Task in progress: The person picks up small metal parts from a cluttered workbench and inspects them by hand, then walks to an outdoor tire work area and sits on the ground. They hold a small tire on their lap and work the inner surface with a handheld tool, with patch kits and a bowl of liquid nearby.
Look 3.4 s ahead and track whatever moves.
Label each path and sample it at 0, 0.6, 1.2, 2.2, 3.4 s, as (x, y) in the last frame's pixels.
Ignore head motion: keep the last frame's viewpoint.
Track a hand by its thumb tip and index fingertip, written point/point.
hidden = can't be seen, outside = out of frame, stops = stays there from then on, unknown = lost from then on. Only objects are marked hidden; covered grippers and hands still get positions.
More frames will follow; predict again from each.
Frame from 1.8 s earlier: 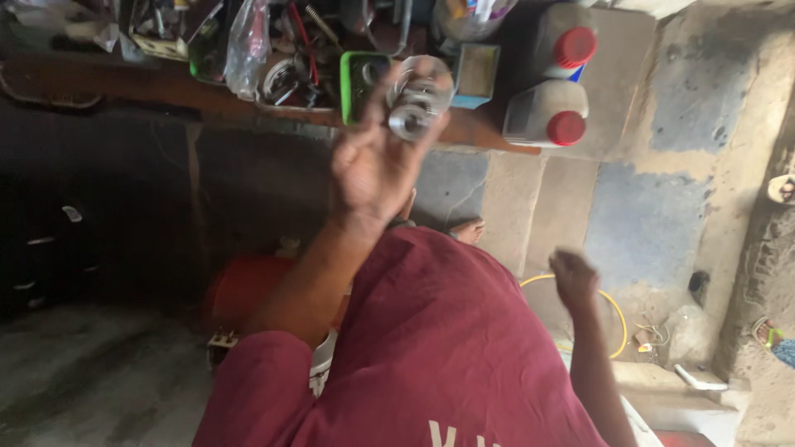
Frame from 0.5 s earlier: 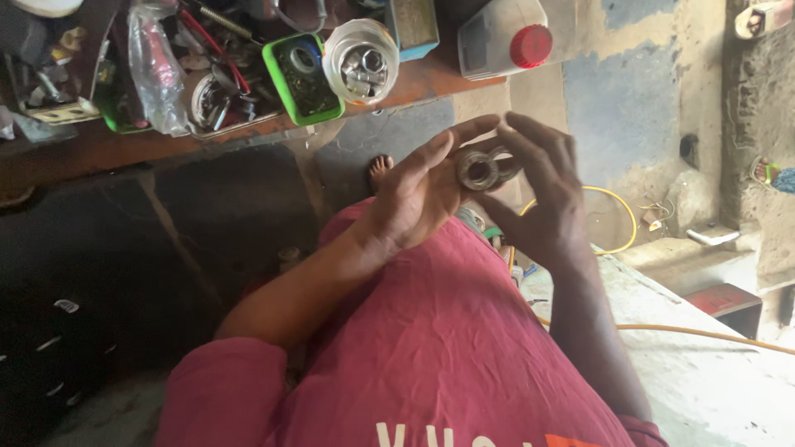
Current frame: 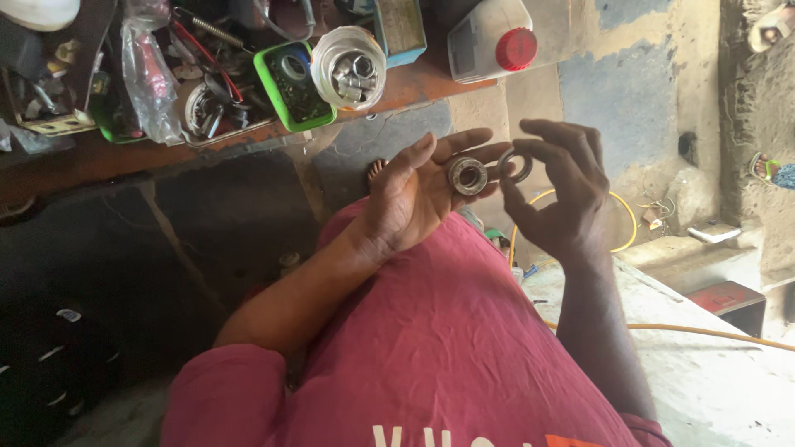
stack of steel bearing rings: (467, 176) (477, 188) (488, 190) (489, 183) (484, 170)
thin steel bearing ring: (514, 165) hidden hidden (512, 185) (522, 197)
left hand: (425, 134)/(489, 132) (467, 158)/(486, 133) (481, 186)/(489, 176) (484, 202)/(498, 165) (471, 176)/(482, 150)
right hand: (506, 172)/(516, 141) (465, 199)/(472, 164) (480, 203)/(495, 167) (498, 210)/(532, 175) (501, 209)/(527, 201)

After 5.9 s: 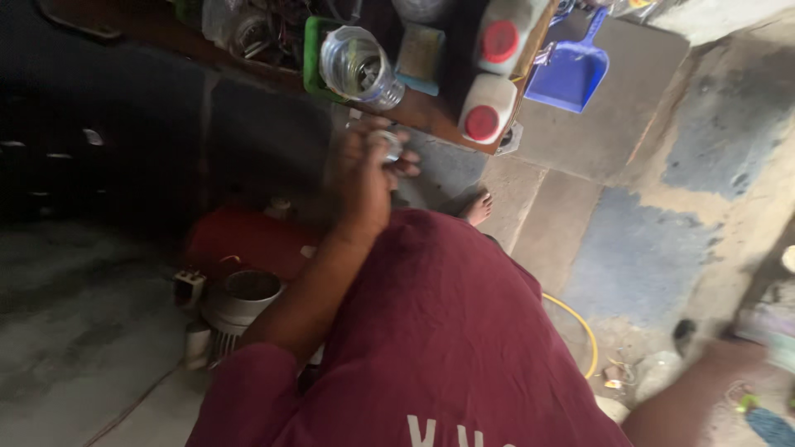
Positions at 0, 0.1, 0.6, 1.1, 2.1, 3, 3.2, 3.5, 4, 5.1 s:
stack of steel bearing rings: (388, 147) (333, 120) (296, 40) (271, 57) (271, 57) (271, 57) (271, 57) (271, 57) (267, 69) (251, 61)
folded banknotes: (764, 335) (666, 302) (401, 182) (226, 68) hidden hidden hidden hidden hidden hidden
left hand: (384, 137)/(383, 120) (331, 112)/(328, 97) (292, 50)/(284, 24) (205, 69)/(204, 57) outside outside (104, 45)/(106, 43) (201, 118)/(199, 110) (243, 83)/(240, 72) (203, 47)/(207, 38)
right hand: (769, 313)/(763, 309) (687, 282)/(685, 279) (399, 177)/(407, 174) (230, 88)/(236, 68) (139, 112)/(160, 108) (226, 175)/(238, 169) (272, 212)/(286, 206) (308, 255)/(321, 252) (298, 256)/(310, 255) (272, 216)/(286, 215)

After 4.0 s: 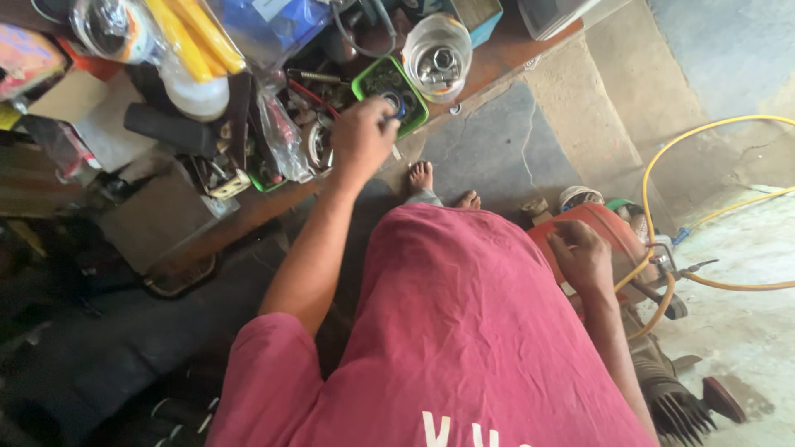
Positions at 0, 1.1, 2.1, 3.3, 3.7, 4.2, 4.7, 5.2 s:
stack of steel bearing rings: (389, 106) (424, 59) hidden hidden hidden hidden hidden hidden
left hand: (395, 124)/(387, 116) (404, 64)/(407, 45) (776, 79)/(776, 78) outside outside outside unknown
right hand: (551, 235)/(557, 225) (511, 213)/(519, 202) (668, 164)/(674, 156) outside outside outside outside outside

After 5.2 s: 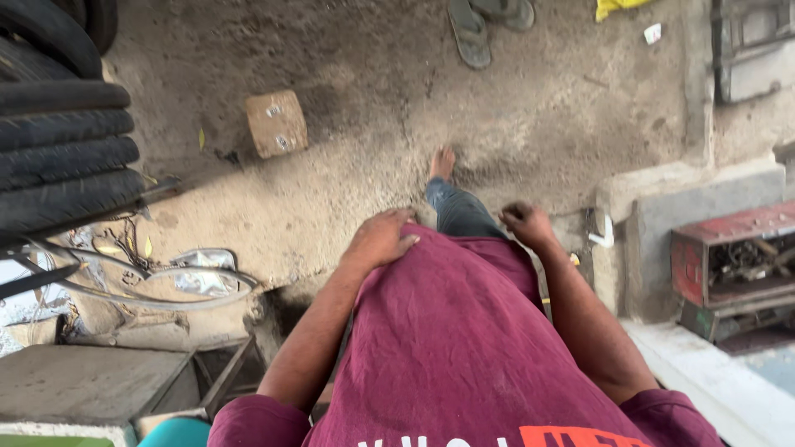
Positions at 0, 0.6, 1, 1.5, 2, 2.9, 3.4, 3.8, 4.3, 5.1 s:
left hand: (420, 239)/(414, 211) (383, 22)/(356, 18) outside outside outside outside outside outside outside outside
right hand: (488, 205)/(494, 204) outside outside outside outside outside outside outside outside outside

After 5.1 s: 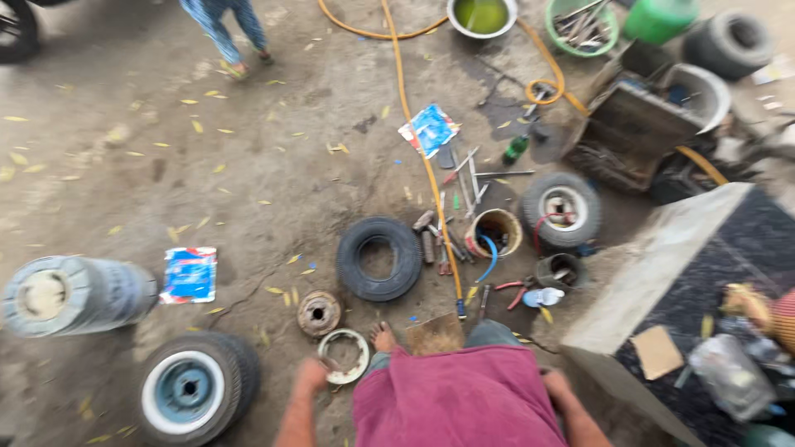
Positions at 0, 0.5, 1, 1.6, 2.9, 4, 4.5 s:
left hand: (336, 352)/(334, 353) (297, 333)/(296, 333) (341, 364)/(335, 370) (393, 253)/(386, 253) (408, 262)/(400, 264) (405, 255)/(397, 257) (406, 252)/(397, 253)
right hand: (520, 356)/(526, 356) (494, 308)/(504, 316) (478, 143)/(475, 132) (511, 254)/(520, 255) (537, 211)/(540, 218) (534, 215)/(537, 222) (531, 215)/(535, 222)

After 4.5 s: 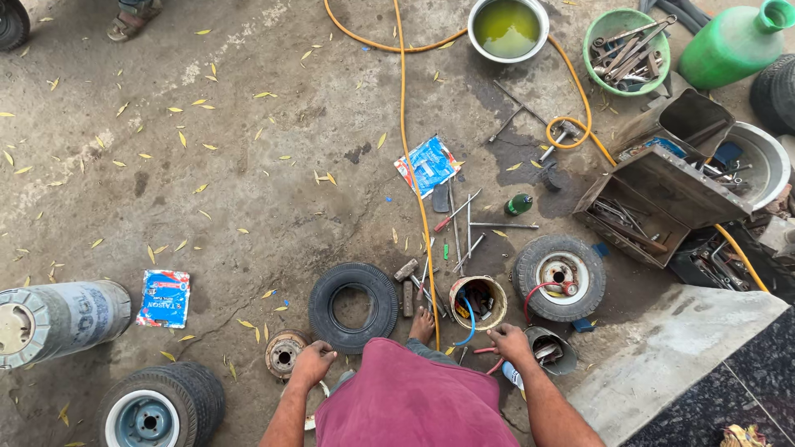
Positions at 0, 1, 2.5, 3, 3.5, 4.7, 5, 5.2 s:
left hand: (337, 352)/(331, 348) (341, 361)/(335, 357) (369, 282)/(371, 245) (347, 313)/(343, 279) (344, 343)/(334, 312) (330, 402)/(319, 385) (323, 374)/(313, 363) (330, 348)/(324, 336)
right hand: (483, 326)/(488, 331) (483, 325)/(487, 329) (472, 331)/(480, 338) (490, 365)/(493, 368) (489, 344)/(492, 348) (497, 361)/(501, 364) (486, 353)/(491, 357) (484, 341)/(488, 345)

